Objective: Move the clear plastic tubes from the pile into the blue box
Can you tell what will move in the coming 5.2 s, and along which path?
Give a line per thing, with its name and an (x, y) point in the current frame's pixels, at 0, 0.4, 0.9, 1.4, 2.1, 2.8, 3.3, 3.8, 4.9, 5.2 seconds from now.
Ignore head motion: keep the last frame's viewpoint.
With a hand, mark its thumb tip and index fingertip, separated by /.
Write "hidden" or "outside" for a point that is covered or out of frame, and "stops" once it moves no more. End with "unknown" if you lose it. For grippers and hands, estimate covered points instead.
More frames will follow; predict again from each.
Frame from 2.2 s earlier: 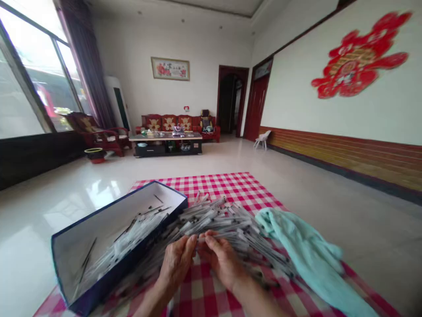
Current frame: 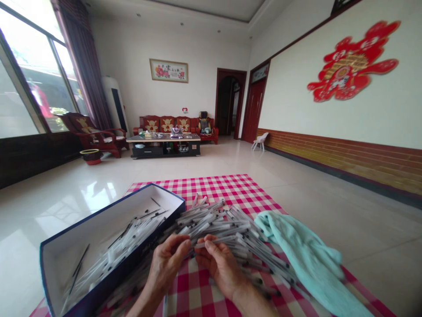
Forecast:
left hand: (189, 241)/(190, 240) (193, 247)/(192, 253) (142, 219)/(141, 221) (167, 228)/(166, 224) (158, 226)/(159, 222) (183, 241)/(188, 234) (192, 251)/(199, 249) (194, 250)/(200, 246) (195, 253)/(199, 251) (193, 251)/(197, 259)
right hand: (208, 241)/(207, 239) (206, 245)/(206, 239) (210, 238)/(210, 233) (207, 239)/(205, 236) (213, 234)/(211, 229) (214, 243)/(207, 242) (212, 246)/(208, 249) (209, 249)/(199, 245) stops

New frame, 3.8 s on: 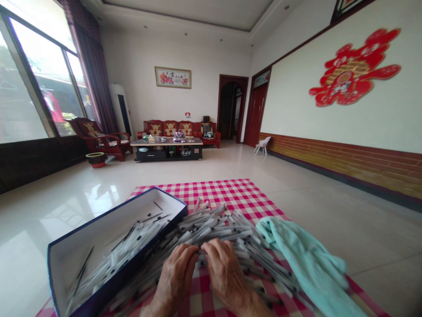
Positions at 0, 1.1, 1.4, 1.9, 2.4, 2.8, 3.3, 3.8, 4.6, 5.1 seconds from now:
clear plastic pen tube: (200, 251) (198, 253) (197, 254) (198, 253) (198, 253) (198, 254) (191, 249) (149, 229) hidden hidden
clear plastic pen tube: hidden hidden hidden hidden hidden hidden hidden hidden (214, 238) (198, 249)
left hand: (195, 256)/(202, 252) (196, 260)/(201, 257) (194, 258)/(198, 266) (195, 258)/(200, 262) (195, 257)/(199, 262) (195, 260)/(199, 260) (189, 252)/(191, 252) (141, 231)/(143, 223) (196, 252)/(198, 238) (197, 258)/(198, 264)

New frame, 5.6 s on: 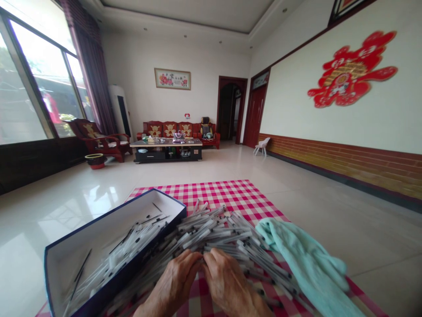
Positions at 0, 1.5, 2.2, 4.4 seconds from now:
clear plastic pen tube: (203, 255) (220, 235) (237, 230) (211, 280)
left hand: (198, 264)/(204, 267) (202, 257)/(203, 258) (180, 243)/(180, 245) (209, 281)/(201, 295)
right hand: (208, 265)/(204, 268) (213, 243)/(211, 240) (228, 230)/(227, 226) (224, 285)/(233, 295)

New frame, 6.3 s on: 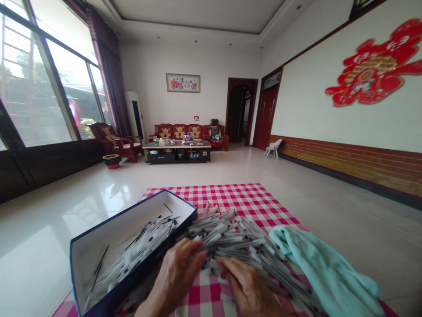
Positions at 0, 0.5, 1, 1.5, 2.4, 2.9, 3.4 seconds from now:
clear plastic pen tube: (206, 246) (187, 233) (157, 229) hidden hidden hidden hidden
left hand: (200, 251)/(203, 247) (179, 237)/(179, 237) (154, 230)/(157, 228) (220, 300)/(228, 302) (216, 292)/(220, 297) (217, 290)/(218, 291) (215, 289)/(218, 292)
right hand: (228, 275)/(215, 268) (240, 263)/(234, 244) (234, 272)/(227, 273) (233, 270)/(228, 272) (231, 271)/(226, 274) (234, 275)/(228, 274) (236, 269)/(228, 269)

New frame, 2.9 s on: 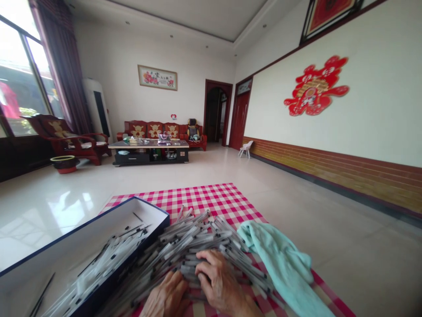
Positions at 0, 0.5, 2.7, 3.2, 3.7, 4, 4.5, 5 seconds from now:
clear plastic pen tube: hidden hidden hidden (189, 255) (203, 251) (204, 246) (200, 251) (200, 251)

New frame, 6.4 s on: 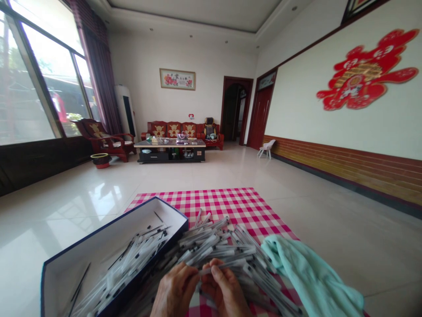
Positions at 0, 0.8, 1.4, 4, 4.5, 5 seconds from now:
clear plastic pen tube: (220, 267) (223, 267) (221, 267) (208, 292) (204, 272) (200, 256)
thin black pen refill: hidden (176, 257) (130, 248) hidden hidden hidden
left hand: (198, 273)/(200, 280) (157, 249)/(157, 254) (128, 251)/(129, 251) (202, 292)/(203, 302) unknown

